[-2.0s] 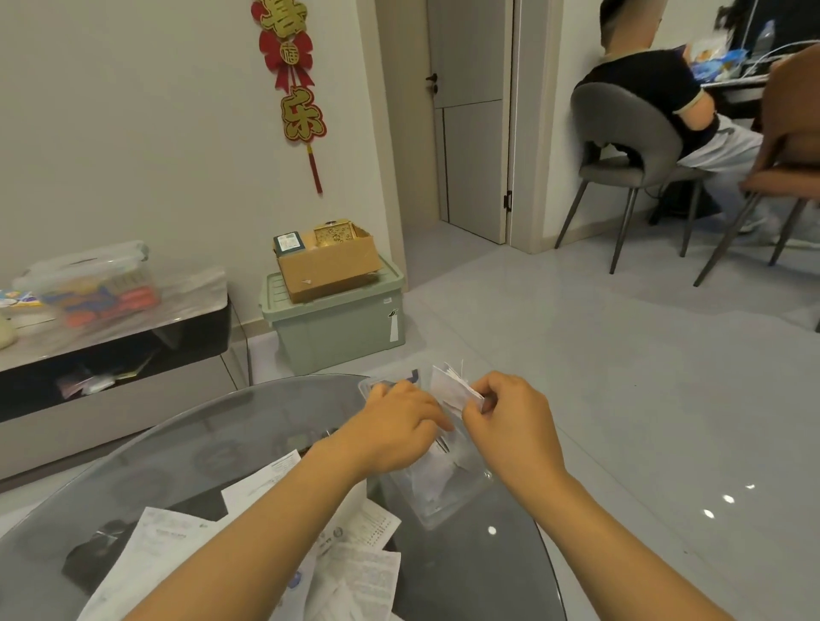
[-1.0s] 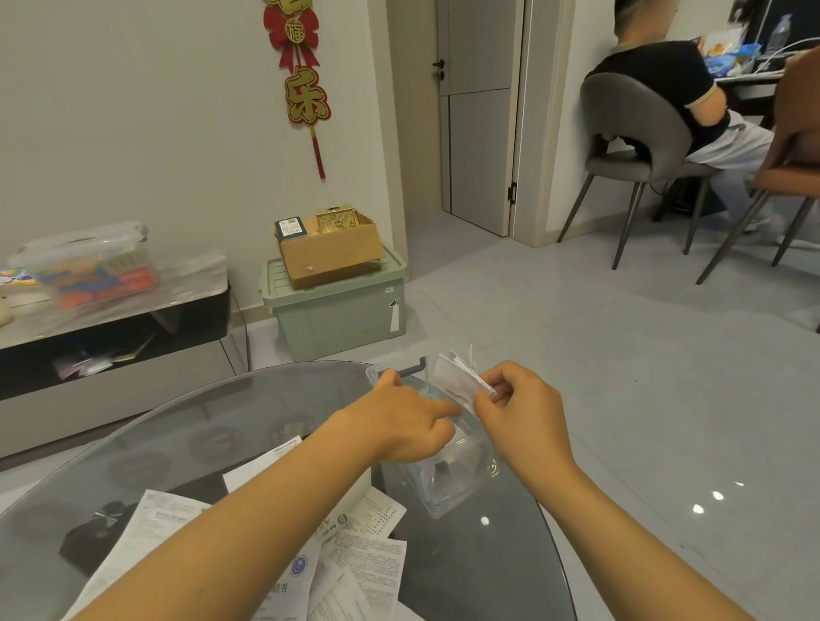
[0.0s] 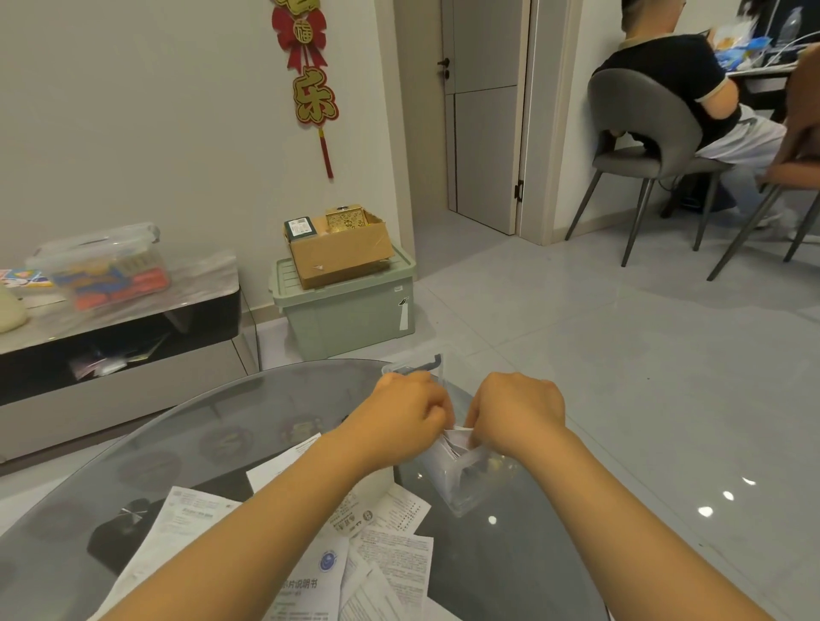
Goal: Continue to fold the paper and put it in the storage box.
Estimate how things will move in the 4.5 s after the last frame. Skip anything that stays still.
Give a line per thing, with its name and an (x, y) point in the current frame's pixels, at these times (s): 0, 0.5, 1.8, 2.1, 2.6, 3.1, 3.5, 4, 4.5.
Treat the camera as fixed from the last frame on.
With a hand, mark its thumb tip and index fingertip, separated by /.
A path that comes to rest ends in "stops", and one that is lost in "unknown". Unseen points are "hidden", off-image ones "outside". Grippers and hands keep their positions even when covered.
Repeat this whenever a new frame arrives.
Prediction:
white leaflet with black heading and blank back: hidden hidden hidden outside outside outside outside (363, 581) (349, 589)
left hand: (440, 399)/(456, 416) (465, 436)/(473, 435) (450, 400)/(472, 428) (416, 408)/(448, 416) outside/(362, 588) outside outside outside outside
right hand: (481, 417)/(471, 405) (481, 420)/(475, 428) (466, 446)/(457, 408) (469, 465)/(456, 416) (387, 605)/(361, 550) outside outside (355, 538)/(342, 540) outside

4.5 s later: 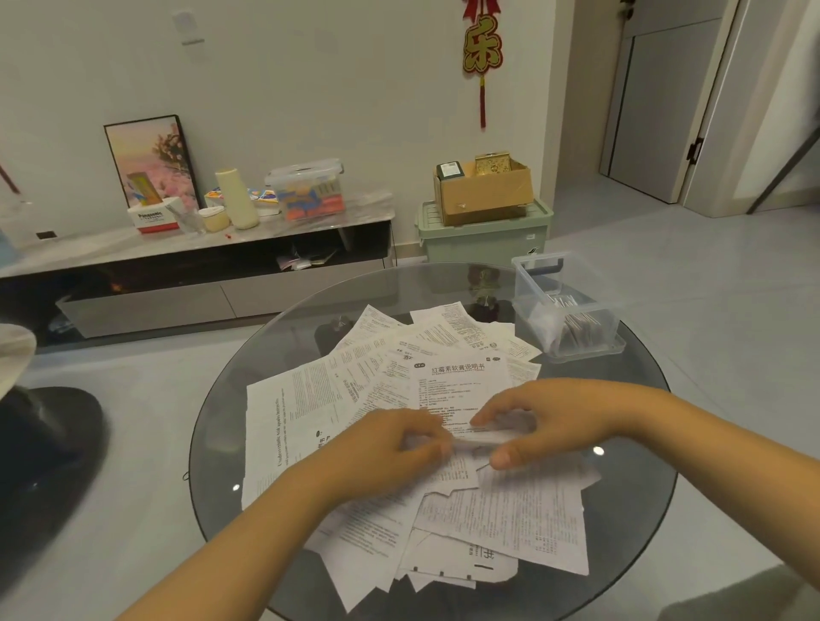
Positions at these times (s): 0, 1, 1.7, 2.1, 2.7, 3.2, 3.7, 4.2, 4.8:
white leaflet with black heading and blank back: (464, 412) (463, 422) (460, 409) (457, 403) (444, 391) (444, 397) (471, 377) (517, 363) (586, 379)
left hand: (453, 442)/(461, 436) (468, 446)/(459, 400) (454, 412)/(450, 402) (444, 415)/(428, 383) (437, 395)/(428, 408) (439, 391)/(457, 388) (479, 384)/(469, 379) (522, 371)/(519, 360) (514, 378)/(525, 375)
right hand: (486, 464)/(468, 426) (481, 439)/(465, 399) (476, 403)/(483, 403) (474, 410)/(477, 379) (449, 408)/(440, 387) (453, 387)/(453, 381) (489, 364)/(488, 374) (534, 366)/(535, 369) (603, 377)/(606, 381)

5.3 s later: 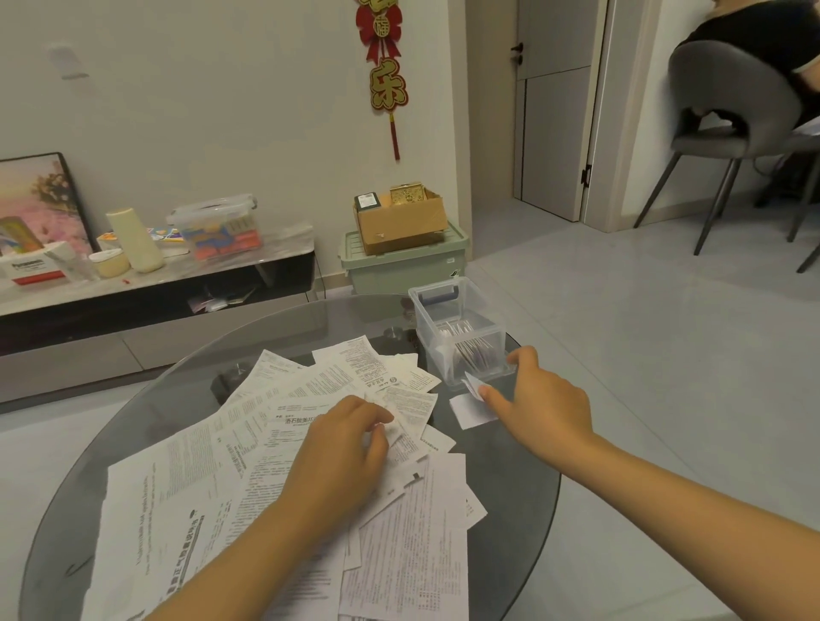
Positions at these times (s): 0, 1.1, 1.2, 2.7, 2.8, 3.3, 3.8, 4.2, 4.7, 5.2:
white leaflet with black heading and blank back: (474, 405) (520, 391) stops
long printed leaflet with blue round logo: (266, 487) (292, 545) (292, 547) (298, 456) (297, 457) (304, 459) (308, 458) (320, 457) (336, 461) (341, 464)
left hand: (382, 418)/(396, 411) (281, 556)/(284, 470) (279, 575)/(280, 477) (271, 475)/(267, 459) (280, 481)/(253, 442) (306, 499)/(313, 455) (282, 503)/(299, 465) (287, 456)/(289, 463) (324, 472)/(335, 435) (321, 478)/(328, 479)
right hand: (480, 375)/(509, 350) (293, 519)/(297, 489) (295, 561)/(294, 504) (323, 423)/(337, 409) (322, 465)/(340, 393) (311, 511)/(299, 463) (324, 488)/(307, 475) (338, 431)/(356, 443) (346, 465)/(327, 438) (355, 468)/(372, 476)

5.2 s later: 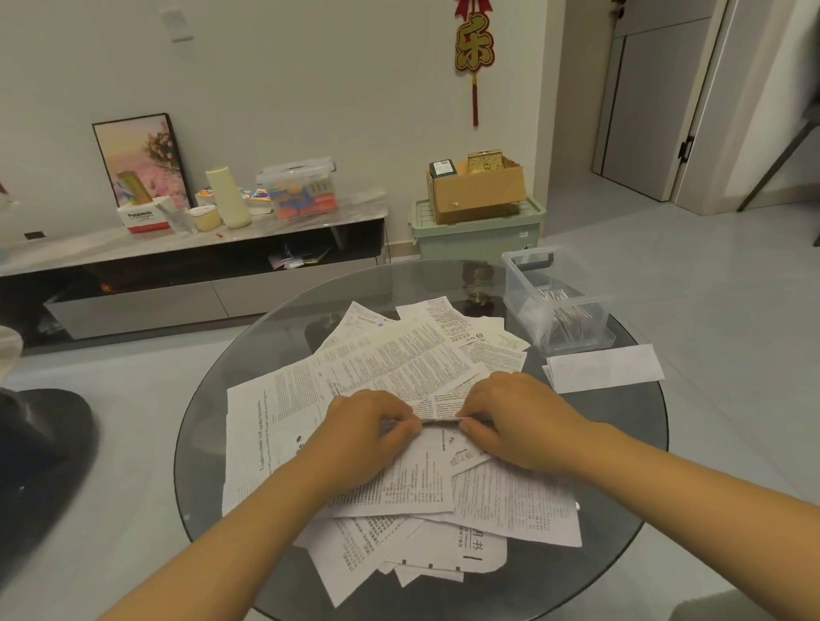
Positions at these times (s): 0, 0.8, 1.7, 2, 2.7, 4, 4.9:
white leaflet with black heading and blank back: (603, 368) (603, 368) (603, 368) (603, 368) (603, 368) (603, 368) (574, 386)
long printed leaflet with blue round logo: (437, 410) (434, 406) (513, 378) (491, 364) (506, 346) (631, 353) (582, 368)
left hand: (422, 419)/(425, 421) (421, 407)/(405, 394) (504, 349)/(517, 350) (483, 339)/(449, 319) (490, 341)/(494, 345) (583, 400)/(583, 374) (568, 389)/(571, 380)
right hand: (455, 414)/(467, 425) (451, 394)/(445, 372) (504, 357)/(502, 362) (493, 352)/(490, 355) (493, 343)/(497, 322) (645, 347)/(643, 357) (590, 360)/(581, 357)

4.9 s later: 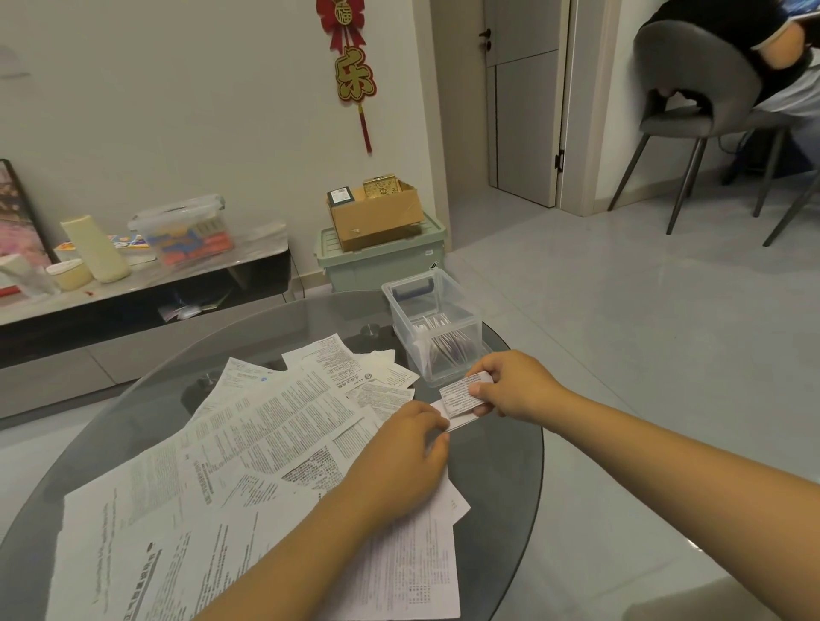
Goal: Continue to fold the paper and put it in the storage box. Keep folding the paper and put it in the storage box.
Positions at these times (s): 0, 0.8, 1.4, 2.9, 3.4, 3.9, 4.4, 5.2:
white leaflet with black heading and blank back: (456, 416) (441, 419) (446, 422) (455, 375) (431, 305) (434, 261) hidden hidden
long printed leaflet with blue round logo: (465, 393) (447, 405) (449, 410) (450, 388) (433, 332) (445, 284) hidden hidden
left hand: (448, 421)/(454, 409) (443, 435)/(454, 415) (440, 435)/(454, 419) (448, 382)/(447, 390) (416, 318)/(422, 326) (440, 308)/(447, 329) (441, 312)/(429, 342) (471, 309)/(463, 329)
right hand: (471, 384)/(463, 382) (445, 394)/(454, 392) (458, 403)/(443, 394) (471, 379)/(466, 388) (441, 315)/(440, 332) (462, 282)/(450, 277) (457, 293)/(448, 300) (474, 291)/(462, 296)

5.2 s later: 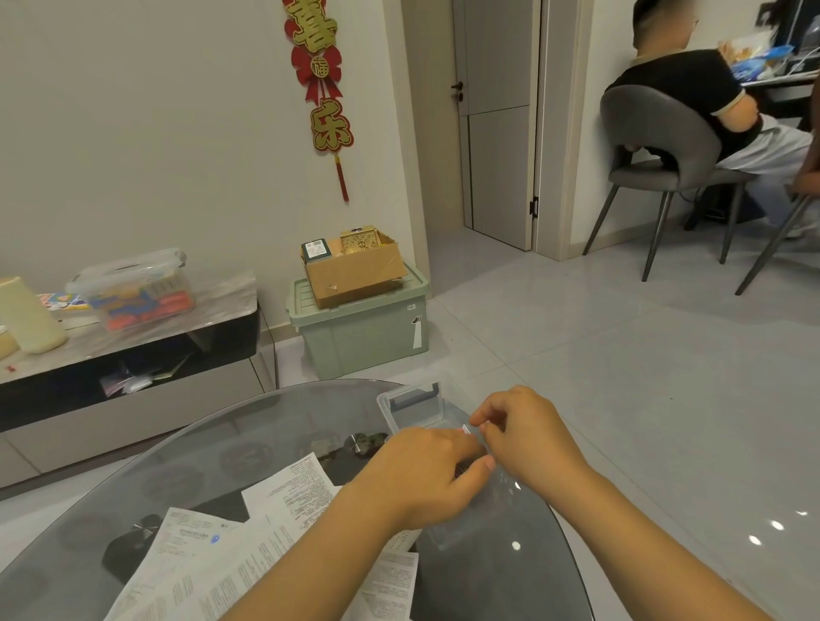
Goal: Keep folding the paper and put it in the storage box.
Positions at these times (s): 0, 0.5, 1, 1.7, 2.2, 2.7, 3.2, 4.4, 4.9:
printed leaflet with dense text columns: (218, 579) (218, 579) (218, 579) (218, 579) (218, 579) (218, 579) (238, 610) outside outside
left hand: (492, 457)/(477, 468) (458, 430)/(455, 442) (463, 440)/(470, 438) (427, 463)/(435, 449) outside/(341, 611) outside outside outside outside
right hand: (487, 413)/(472, 418) (492, 414)/(469, 414) (491, 430)/(473, 405) (458, 470)/(446, 441) outside/(370, 599) outside outside outside outside

